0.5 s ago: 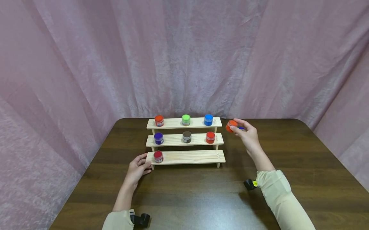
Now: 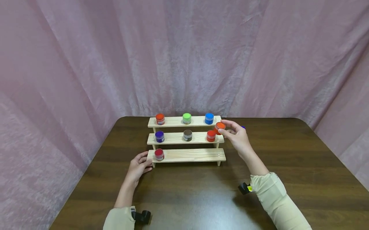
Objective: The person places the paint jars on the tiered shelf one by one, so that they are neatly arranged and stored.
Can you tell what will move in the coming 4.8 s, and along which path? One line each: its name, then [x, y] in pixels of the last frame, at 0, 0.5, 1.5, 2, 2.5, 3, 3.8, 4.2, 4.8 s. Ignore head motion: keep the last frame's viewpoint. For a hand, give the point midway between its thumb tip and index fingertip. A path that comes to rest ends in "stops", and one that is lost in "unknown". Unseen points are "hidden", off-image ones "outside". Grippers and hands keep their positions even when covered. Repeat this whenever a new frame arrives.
orange paint jar: [220, 128] [204, 139] [192, 149] [190, 150] [188, 152] stops
right hand: [218, 125] [202, 136] [190, 147] [188, 148] [186, 150] [186, 150] [192, 147] [199, 142] [226, 129]

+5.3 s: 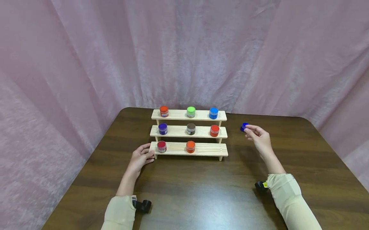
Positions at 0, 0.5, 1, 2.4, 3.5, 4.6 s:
dark blue paint jar: [244, 127] [244, 127] [244, 127] [245, 127] [245, 123] [224, 140]
right hand: [243, 128] [251, 124] [253, 123] [244, 125] [243, 120] [223, 136]

